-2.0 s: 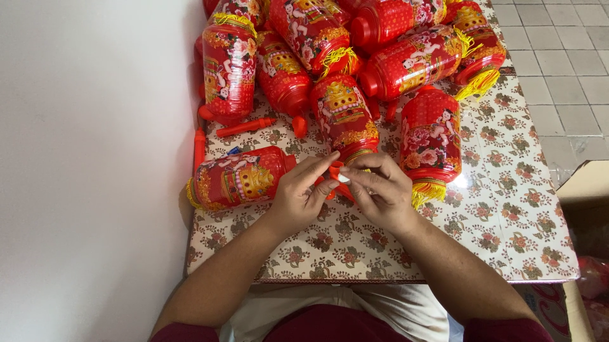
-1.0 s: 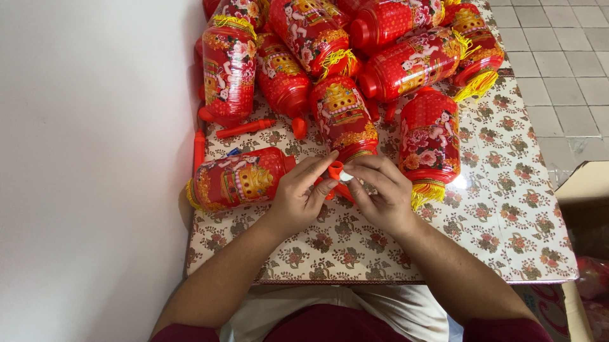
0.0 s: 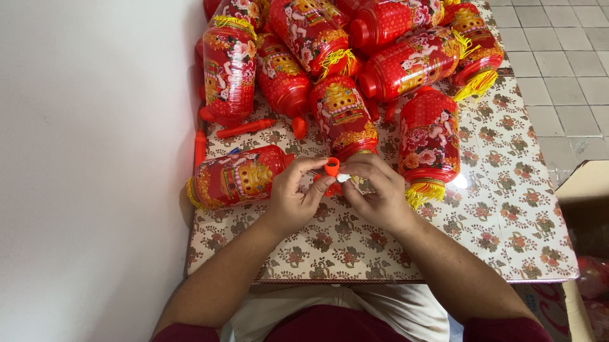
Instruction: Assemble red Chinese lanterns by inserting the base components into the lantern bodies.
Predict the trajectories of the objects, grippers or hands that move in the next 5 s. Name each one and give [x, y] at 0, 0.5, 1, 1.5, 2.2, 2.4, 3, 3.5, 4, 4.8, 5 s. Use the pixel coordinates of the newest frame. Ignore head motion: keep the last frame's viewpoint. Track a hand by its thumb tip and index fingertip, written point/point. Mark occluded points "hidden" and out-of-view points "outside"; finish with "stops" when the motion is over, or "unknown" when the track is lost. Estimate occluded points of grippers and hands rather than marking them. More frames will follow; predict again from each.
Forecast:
red heart-shaped connector with wired cap: [330, 169] [335, 168] [332, 169] [342, 167] [327, 175] [333, 171] [323, 176] [323, 175] [323, 172] [318, 178] [318, 178]
left hand: [332, 178]/[327, 161] [337, 178]/[338, 151] [332, 179]/[333, 155] [335, 178]/[345, 153] [337, 181]/[335, 157] [335, 177]/[337, 155] [338, 181]/[332, 147] [334, 177]/[333, 152] [336, 180]/[334, 154] [341, 182]/[335, 163] [337, 182]/[336, 156]
right hand: [344, 175]/[338, 169] [345, 177]/[342, 171] [343, 176]/[342, 168] [343, 179]/[355, 163] [338, 180]/[344, 161] [339, 178]/[344, 166] [343, 173]/[336, 170] [341, 176]/[338, 165] [342, 174]/[338, 169] [341, 179]/[335, 172] [337, 179]/[333, 169]

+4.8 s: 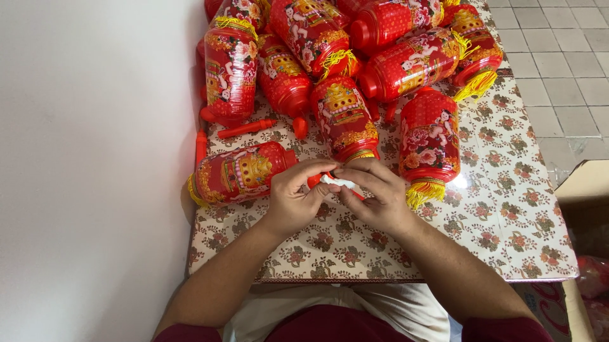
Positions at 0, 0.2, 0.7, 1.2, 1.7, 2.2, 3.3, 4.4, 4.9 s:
white tissue: [338, 181] [341, 181] [381, 162] [389, 158] [392, 156] [394, 143] [323, 184] [327, 200] [322, 197]
red heart-shaped connector with wired cap: [318, 179] [318, 178] [325, 174] [332, 177] [322, 172] [314, 162] [326, 172] [325, 180] [312, 200]
red lantern with yellow tassel: [243, 174] [243, 174] [243, 174] [240, 176] [239, 172] [242, 156] [255, 164] stops
left hand: [341, 183]/[335, 164] [337, 182]/[337, 157] [337, 180]/[338, 155] [337, 191]/[335, 153] [327, 183]/[324, 154] [317, 171]/[308, 142] [324, 190]/[322, 143] [314, 186]/[328, 146] [294, 191]/[328, 151]
right hand: [341, 179]/[335, 173] [337, 180]/[333, 169] [370, 166]/[379, 157] [379, 162]/[388, 155] [382, 159]/[392, 151] [386, 147]/[387, 135] [331, 193]/[327, 186] [321, 202]/[320, 191] [325, 202]/[317, 191]

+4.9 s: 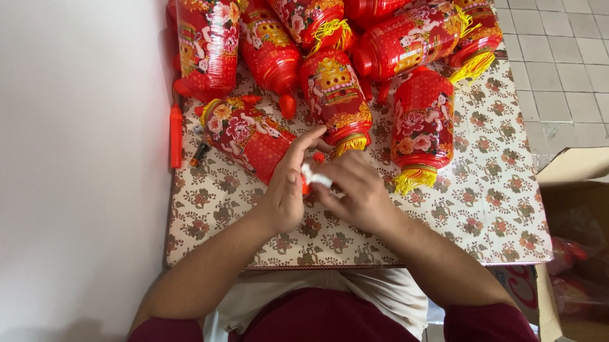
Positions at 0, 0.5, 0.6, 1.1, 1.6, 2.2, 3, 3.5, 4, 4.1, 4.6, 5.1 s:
white tissue: [316, 177] [304, 188] [302, 185] [298, 182] [312, 170] [311, 173] [311, 173] [315, 180] [318, 184] [319, 183] [341, 161] [345, 165]
red heart-shaped connector with wired cap: [307, 181] [307, 169] [307, 167] [305, 160] [311, 157] [311, 156] [304, 186] [306, 186] [308, 191] [309, 191] [322, 169] [328, 166]
left hand: [289, 171]/[324, 127] [271, 167]/[310, 123] [270, 167]/[309, 123] [272, 161]/[312, 119] [279, 161]/[327, 130] [281, 156]/[324, 126] [288, 145]/[325, 133] [285, 141]/[330, 133] [288, 143]/[338, 136] [287, 144]/[338, 137] [320, 170]/[337, 132] [333, 174]/[334, 132]
right hand: [319, 183]/[311, 171] [306, 193]/[299, 185] [308, 188]/[301, 182] [309, 187]/[304, 184] [319, 172]/[316, 169] [315, 177]/[312, 171] [310, 179]/[309, 171] [298, 197]/[305, 169] [302, 212]/[303, 175] [301, 211]/[302, 175] [311, 184]/[324, 153] [316, 181]/[322, 147]

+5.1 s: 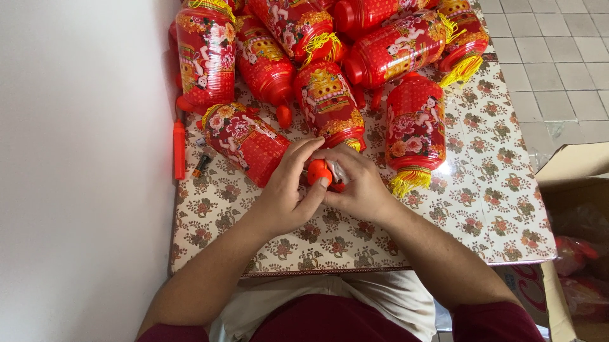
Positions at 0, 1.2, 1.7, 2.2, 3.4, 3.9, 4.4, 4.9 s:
white tissue: [336, 172] [338, 169] [346, 164] [345, 165] [340, 166] [342, 162] [333, 160] [323, 158]
red heart-shaped connector with wired cap: [319, 173] [325, 171] [328, 160] [329, 162] [322, 164] [322, 159] [316, 159] [310, 164]
red lantern with yellow tassel: [246, 143] [230, 197] [237, 174] [237, 156] [230, 155] [235, 158] stops
left hand: [323, 180]/[322, 141] [333, 185]/[329, 158] [316, 184]/[326, 206] [335, 180]/[318, 138] [320, 181]/[314, 151] [313, 174]/[314, 135] [313, 169]/[315, 144] [311, 181]/[316, 149]
right hand: [309, 188]/[314, 155] [311, 197]/[316, 154] [315, 174]/[328, 142] [316, 176]/[323, 143] [313, 182]/[318, 146] [326, 168]/[320, 142] [343, 154]/[331, 132] [328, 168]/[315, 159]

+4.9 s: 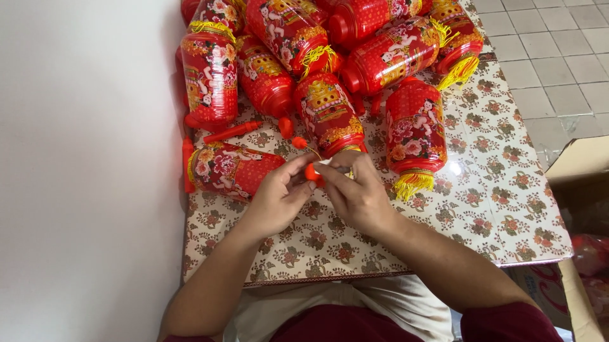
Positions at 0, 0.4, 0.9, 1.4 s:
white tissue: [324, 165] [325, 160] [308, 175] [312, 173]
left hand: [314, 188]/[317, 156] [304, 188]/[311, 152] [294, 180]/[309, 146] [297, 183]/[315, 150]
right hand: [330, 174]/[317, 167] [329, 170]/[318, 163] [316, 184]/[305, 183] [324, 176]/[316, 174]

